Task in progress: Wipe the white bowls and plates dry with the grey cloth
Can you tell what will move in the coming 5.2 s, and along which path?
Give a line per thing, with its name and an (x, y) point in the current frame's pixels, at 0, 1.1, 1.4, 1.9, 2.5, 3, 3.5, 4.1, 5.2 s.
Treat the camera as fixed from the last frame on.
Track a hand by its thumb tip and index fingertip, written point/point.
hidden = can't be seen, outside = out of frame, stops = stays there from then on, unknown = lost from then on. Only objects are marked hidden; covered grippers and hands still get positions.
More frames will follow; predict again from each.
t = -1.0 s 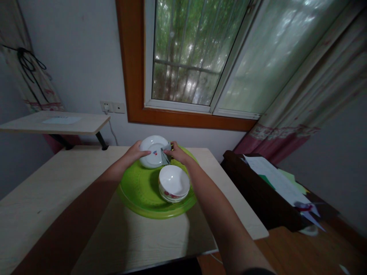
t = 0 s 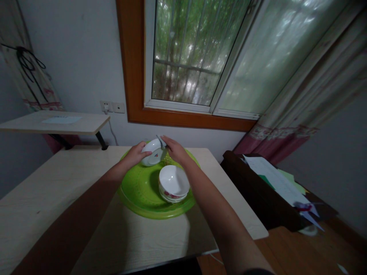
white patterned plate: (153, 152) (151, 153) (153, 150) (151, 152) (149, 147) (147, 142) (146, 145) (147, 149) (146, 150)
grey cloth: (162, 144) (151, 146) (164, 142) (152, 144) (159, 141) (155, 146) (147, 150) (147, 155) (154, 149)
left hand: (152, 153)/(148, 150) (151, 151)/(150, 147) (150, 151)/(149, 148) (151, 151)/(149, 148) (146, 144)/(143, 143) (141, 140)/(139, 140) stops
right hand: (167, 148)/(160, 137) (161, 152)/(148, 142) (169, 147)/(162, 138) (162, 150)/(149, 142) (166, 149)/(157, 139) (164, 153)/(154, 145) (151, 157)/(147, 147) (151, 159)/(144, 155) (156, 150)/(156, 149)

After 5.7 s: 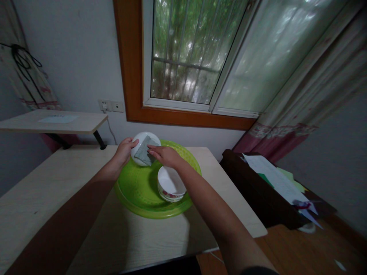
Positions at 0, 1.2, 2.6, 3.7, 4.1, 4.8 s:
grey cloth: (145, 151) (151, 155) (153, 148) (164, 146) (164, 146) (158, 155)
left hand: (140, 141)/(138, 142) (139, 140)/(136, 141) (145, 143)/(142, 142) (147, 146)/(145, 145) (147, 147)/(145, 146) (147, 146)/(148, 144)
right hand: (151, 153)/(147, 149) (155, 155)/(153, 153) (158, 148)/(153, 144) (169, 141)/(169, 139) (169, 141)/(169, 140) (159, 151)/(159, 148)

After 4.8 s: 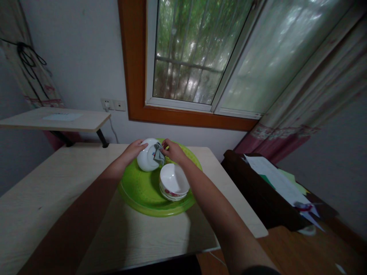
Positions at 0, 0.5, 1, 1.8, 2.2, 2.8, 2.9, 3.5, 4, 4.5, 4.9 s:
white patterned plate: (150, 154) (150, 155) (151, 155) (151, 156) (151, 156) (151, 147) (151, 147) (149, 143) (151, 146) (150, 143) (150, 141)
grey cloth: (159, 154) (153, 153) (149, 160) (166, 151) (164, 151) (154, 153) (154, 149) (151, 155) (153, 152) (151, 163) (150, 174)
left hand: (150, 145)/(150, 143) (151, 145)/(153, 147) (150, 145)/(150, 149) (152, 146)/(150, 146) (151, 146)/(151, 147) (146, 141)/(144, 142) (147, 142)/(145, 143) (142, 138)/(140, 141) (144, 140)/(142, 143) (141, 137)/(139, 141) (139, 136)/(137, 140)
right hand: (161, 150)/(161, 147) (155, 153)/(149, 150) (153, 160)/(146, 160) (169, 145)/(165, 142) (167, 147)/(165, 144) (157, 152)/(153, 148) (157, 150)/(153, 144) (156, 153)/(153, 155) (157, 150)/(153, 150) (157, 156)/(157, 160) (166, 141)/(168, 147)

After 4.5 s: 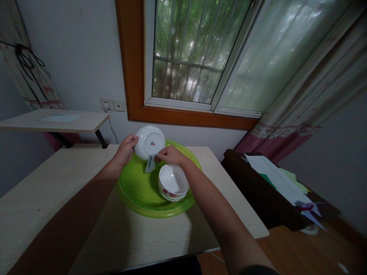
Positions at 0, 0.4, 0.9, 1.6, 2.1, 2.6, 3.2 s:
grey cloth: (151, 163) (149, 174) stops
left hand: (140, 137)/(138, 141) (138, 137)/(136, 140) (141, 139)/(140, 140) (149, 146)/(144, 141) (149, 146)/(143, 141) (150, 149)/(143, 142) (146, 142)/(143, 138)
right hand: (157, 156)/(157, 160) (165, 140)/(167, 147) (158, 150)/(164, 136) (161, 145)/(165, 137) stops

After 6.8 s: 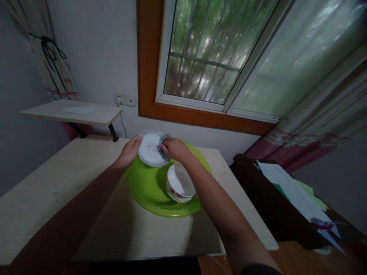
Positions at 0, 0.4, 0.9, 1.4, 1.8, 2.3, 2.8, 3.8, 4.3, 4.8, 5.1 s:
grey cloth: (163, 144) (156, 161) (152, 143) (160, 146) (154, 159) (150, 141) (157, 139) (143, 147) (153, 139) (160, 154) (150, 158)
right hand: (159, 146)/(163, 148) (157, 158)/(159, 162) (152, 158)/(145, 151) (160, 146)/(165, 146) (159, 156)/(160, 162) (149, 156)/(145, 154) (155, 147)/(158, 142) (146, 160)/(138, 157) (153, 149)/(153, 142) (160, 151)/(166, 152) (152, 159)/(154, 164)

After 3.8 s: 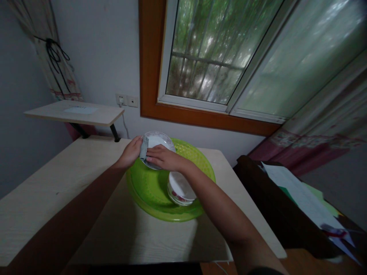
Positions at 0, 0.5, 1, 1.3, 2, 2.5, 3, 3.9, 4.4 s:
white patterned plate: (158, 150) (157, 154) (155, 149) (156, 149) (156, 152) (155, 151) (155, 148) (156, 162) (157, 165)
grey cloth: (144, 148) (154, 140) (162, 155) (151, 160) (156, 140) (160, 161) (161, 161) (184, 162) hidden
left hand: (142, 138)/(147, 139) (150, 139)/(152, 140) (146, 137)/(147, 139) (145, 137)/(145, 139) (148, 139)/(148, 140) (146, 140)/(144, 139) (143, 139)/(142, 139) (153, 148)/(153, 148) (155, 149)/(155, 151)
right hand: (147, 161)/(140, 158) (154, 150)/(155, 143) (162, 152)/(168, 153) (153, 160)/(156, 165) (156, 151)/(158, 144) (158, 162)/(161, 164) (159, 167)/(157, 166) (179, 164)/(184, 167) (172, 167)/(174, 168)

